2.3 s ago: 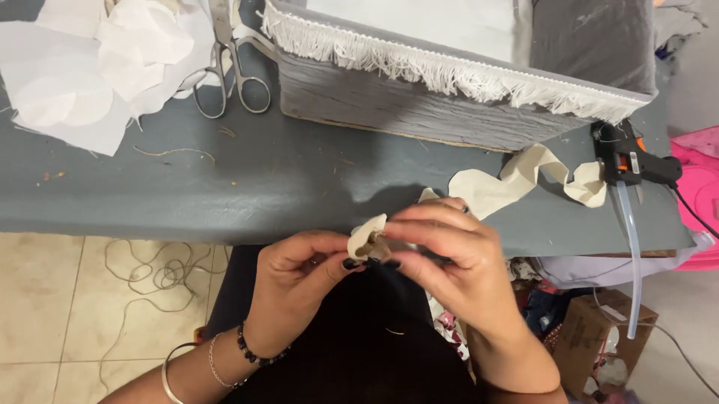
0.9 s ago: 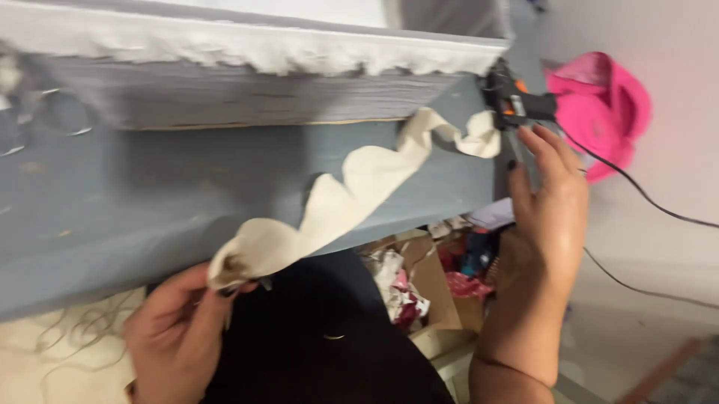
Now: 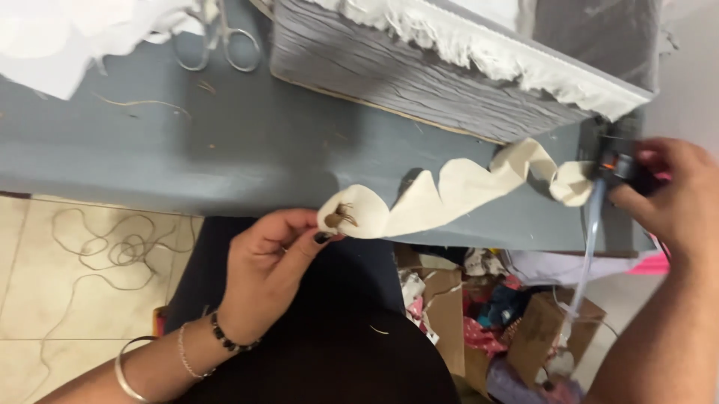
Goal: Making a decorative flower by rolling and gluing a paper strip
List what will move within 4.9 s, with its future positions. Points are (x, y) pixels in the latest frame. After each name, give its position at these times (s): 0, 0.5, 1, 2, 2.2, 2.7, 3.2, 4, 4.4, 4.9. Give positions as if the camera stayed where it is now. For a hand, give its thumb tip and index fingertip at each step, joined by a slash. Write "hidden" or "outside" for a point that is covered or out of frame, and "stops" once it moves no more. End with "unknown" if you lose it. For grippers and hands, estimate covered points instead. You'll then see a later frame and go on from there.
cream scalloped paper strip with rolled flower on a stick: (449, 196) (507, 254) (476, 137) (449, 177) (453, 176) (570, 208) (576, 211) stops
black hot glue gun: (618, 163) (715, 217) outside (649, 235) (677, 227) (687, 307) (664, 303) (559, 307) (544, 302) (545, 300)
left hand: (323, 235)/(327, 220) (363, 235)/(368, 222) (333, 170)/(319, 162) (308, 225)/(306, 219) (343, 231)/(342, 224) (455, 236)/(450, 230) (451, 237)/(449, 230) (471, 250)/(468, 247) stops

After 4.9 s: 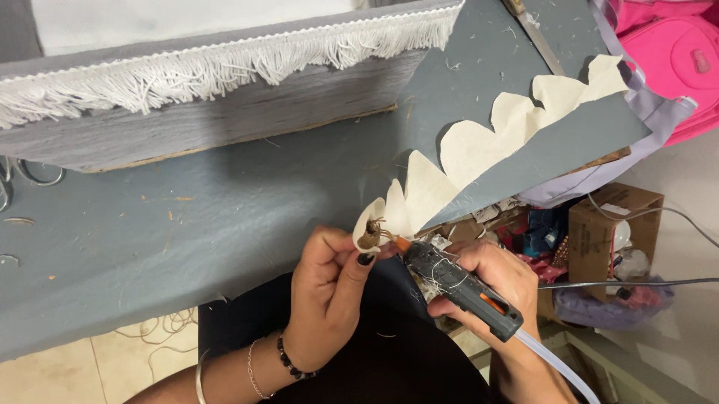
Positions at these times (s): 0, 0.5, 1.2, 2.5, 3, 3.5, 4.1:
black hot glue gun: (458, 286) (468, 279) (452, 289) (450, 279) (446, 267) (451, 262) (598, 245)
left hand: (363, 254)/(365, 252) (346, 259)/(348, 256) (354, 258)/(355, 254) (347, 262)/(349, 255) (340, 262)/(343, 257) (333, 264)/(334, 266) (330, 270)/(334, 260)
right hand: (430, 306)/(457, 276) (443, 301)/(465, 279) (426, 315)/(458, 284) (419, 299)/(454, 277) (424, 288)/(453, 270) (427, 280)/(459, 270) (569, 255)/(566, 222)

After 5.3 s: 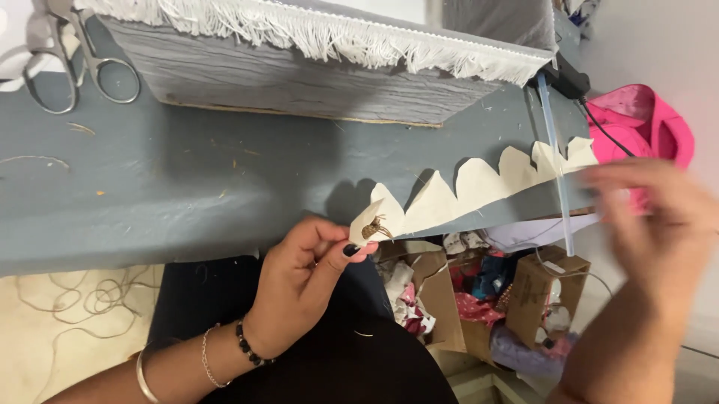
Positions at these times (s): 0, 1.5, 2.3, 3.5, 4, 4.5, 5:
cream scalloped paper strip with rolled flower on a stick: (474, 185) (504, 213) (503, 218) (503, 216) (502, 218) (503, 216) (506, 210)
left hand: (352, 249)/(351, 248) (343, 268)/(344, 255) (351, 282)/(359, 262) (352, 280)/(354, 269) (349, 276)/(346, 261) (344, 274)/(349, 264) (342, 275)/(344, 263)
right hand: (603, 181)/(598, 173) (391, 253)/(381, 255) (395, 272)/(377, 273) (390, 266)/(392, 273) (400, 262)/(378, 268) (401, 264)/(372, 261) (386, 261)/(389, 257)

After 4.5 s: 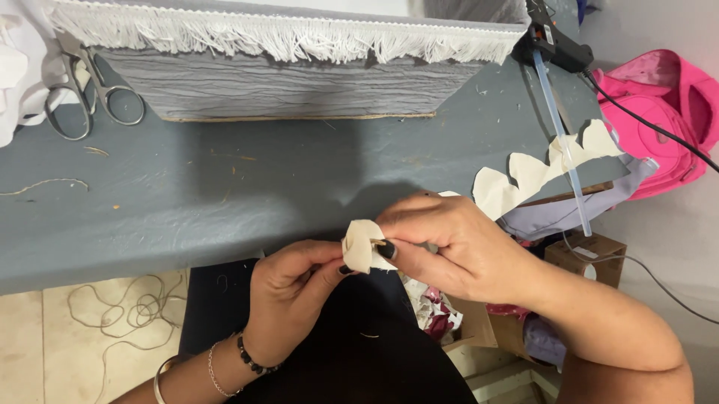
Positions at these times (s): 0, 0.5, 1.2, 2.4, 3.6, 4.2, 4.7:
cream scalloped paper strip with rolled flower on a stick: (493, 191) (498, 185) (482, 198) (437, 204) (434, 200) (451, 206) (517, 185)
black hot glue gun: (548, 42) (548, 42) (548, 42) (548, 42) (532, 34) (592, 117) (612, 98)
knife with worn handle: (558, 101) (558, 101) (558, 101) (558, 101) (558, 101) (610, 120) (632, 172)
left hand: (345, 263)/(350, 252) (344, 264)/(344, 252) (345, 264)/(340, 254) (337, 259)/(337, 250) (314, 250)/(313, 235) (341, 239)/(341, 235) (430, 192)/(435, 208)
right hand: (388, 244)/(364, 244) (380, 244)/(384, 241) (370, 239)/(366, 247) (406, 215)/(387, 187) (575, 71)/(569, 8) (570, 161)/(595, 132) (604, 136)/(624, 109)

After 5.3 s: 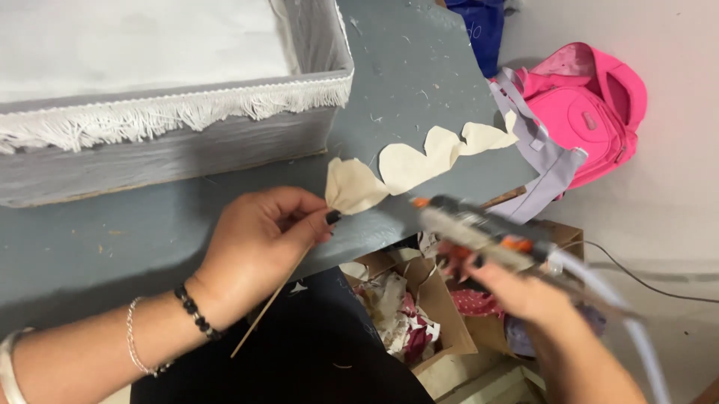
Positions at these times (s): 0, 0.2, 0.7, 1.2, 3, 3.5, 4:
cream scalloped paper strip with rolled flower on a stick: (407, 168) (407, 168) (397, 172) (393, 172) (382, 171) (374, 204) (366, 203)
black hot glue gun: (483, 228) (450, 235) (435, 225) (430, 226) (439, 245) (398, 284) (359, 298)
knife with worn handle: (517, 260) (488, 266) (457, 236) (451, 238) hidden hidden hidden
left hand: (325, 215)/(328, 226) (325, 223)/(330, 227) (328, 231)/(332, 227) (323, 232)/(329, 230) (298, 232)/(294, 244) (288, 291)/(292, 284) (291, 285)/(292, 279)
right hand: (474, 263)/(458, 235) (437, 267)/(424, 265) (437, 259)/(414, 273) (430, 261)/(411, 279) (422, 273)/(424, 255) (394, 314)/(410, 295) (364, 317)/(386, 305)

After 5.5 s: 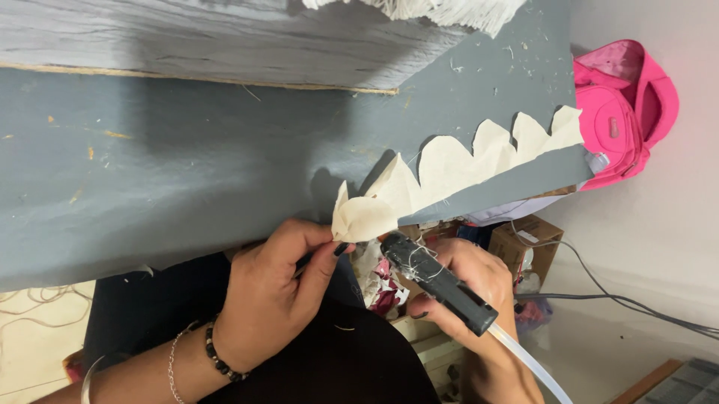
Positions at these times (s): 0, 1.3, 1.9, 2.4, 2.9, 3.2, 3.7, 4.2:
cream scalloped paper strip with rolled flower on a stick: (447, 168) (447, 168) (454, 189) (453, 191) (456, 207) (451, 278) (415, 306) (400, 294)
black hot glue gun: (436, 281) (475, 257) (596, 35) (529, 29) (591, 48) stops
left hand: (332, 250)/(335, 241) (330, 252)/(335, 243) (335, 263)/(335, 253) (332, 262)/(326, 253) (335, 265)/(339, 257) (352, 295)/(361, 285) (323, 286)/(338, 260) (313, 282)/(324, 261)
right hand: (416, 307)/(433, 278) (453, 279)/(464, 262) (593, 89)/(604, 29) (592, 31)/outside (525, 81)/(511, 62) (431, 262)/(376, 242) (431, 311)/(388, 278) (404, 286)/(393, 268)

